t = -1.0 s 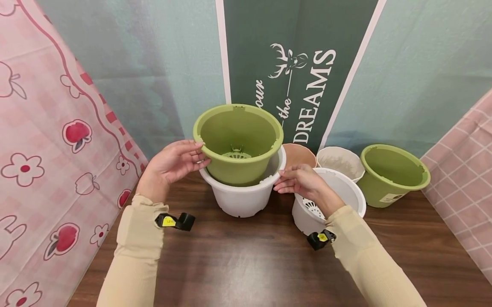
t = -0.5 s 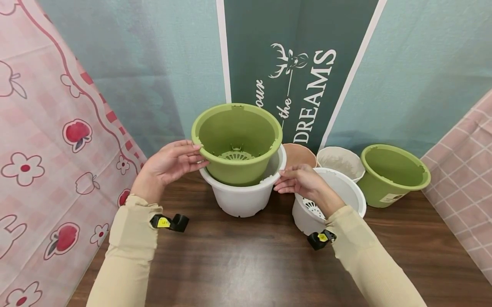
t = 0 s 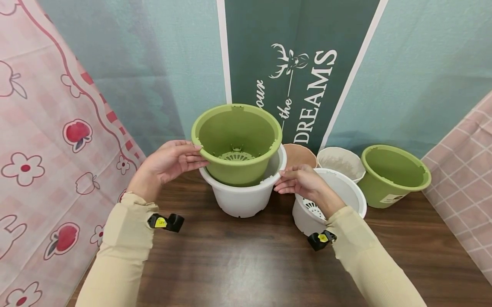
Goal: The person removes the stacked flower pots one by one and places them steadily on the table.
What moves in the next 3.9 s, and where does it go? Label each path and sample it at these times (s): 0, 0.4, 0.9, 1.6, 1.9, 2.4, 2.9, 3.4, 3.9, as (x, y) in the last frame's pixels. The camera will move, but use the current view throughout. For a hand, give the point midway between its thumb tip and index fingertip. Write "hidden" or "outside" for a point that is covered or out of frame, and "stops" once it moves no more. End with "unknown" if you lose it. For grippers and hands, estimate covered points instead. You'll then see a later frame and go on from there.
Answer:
green plastic flower pot: (237, 143) (238, 144) (238, 144) (237, 143) (236, 144) (235, 145) (233, 141) (233, 138) (231, 134)
left hand: (205, 148) (205, 149) (205, 147) (204, 150) (204, 151) (204, 151) (202, 147) (201, 142) (198, 136)

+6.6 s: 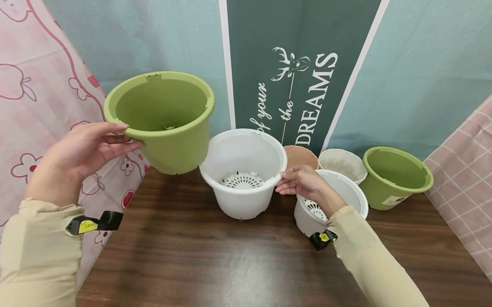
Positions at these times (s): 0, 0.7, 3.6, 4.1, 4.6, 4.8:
green plastic flower pot: (162, 121) (152, 131) (169, 172) stops
left hand: (127, 126) (119, 136) (150, 185) stops

